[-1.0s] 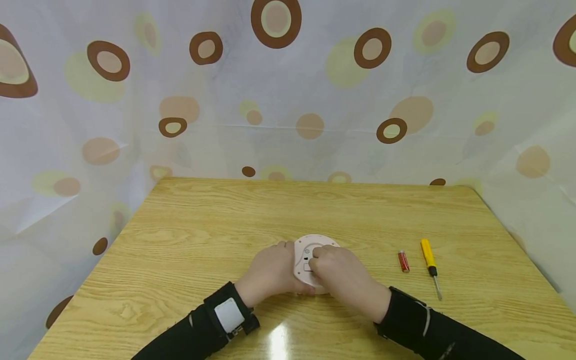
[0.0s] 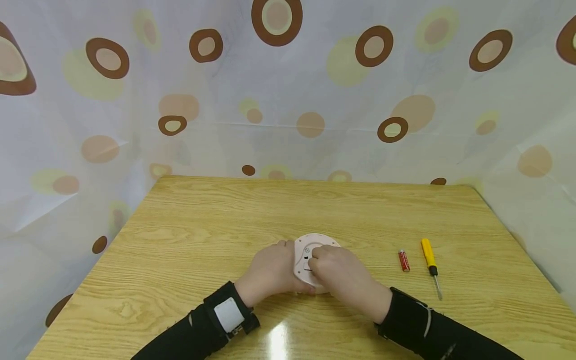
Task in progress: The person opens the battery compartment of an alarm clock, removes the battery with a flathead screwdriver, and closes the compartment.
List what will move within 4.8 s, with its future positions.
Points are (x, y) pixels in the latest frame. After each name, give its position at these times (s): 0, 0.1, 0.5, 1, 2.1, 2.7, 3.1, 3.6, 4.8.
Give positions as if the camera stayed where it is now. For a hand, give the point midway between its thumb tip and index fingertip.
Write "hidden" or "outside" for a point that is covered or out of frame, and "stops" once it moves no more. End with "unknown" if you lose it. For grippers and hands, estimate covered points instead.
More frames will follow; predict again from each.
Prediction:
left hand: (311, 269) (311, 270) (311, 270) (312, 269) (311, 268) (313, 266) (312, 262) (310, 258) (314, 251)
right hand: (321, 268) (321, 269) (323, 269) (324, 271) (335, 261) (338, 265) (338, 265) (337, 267) (335, 271)

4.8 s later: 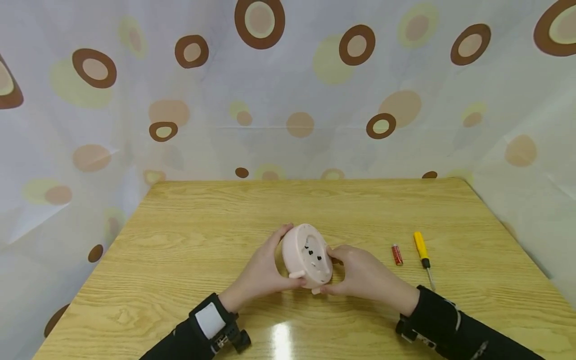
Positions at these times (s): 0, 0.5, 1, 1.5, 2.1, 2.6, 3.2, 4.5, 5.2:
right hand: (327, 267) (328, 269) (319, 244) (316, 249) (322, 249) (325, 250) (334, 251) (343, 272) (343, 274)

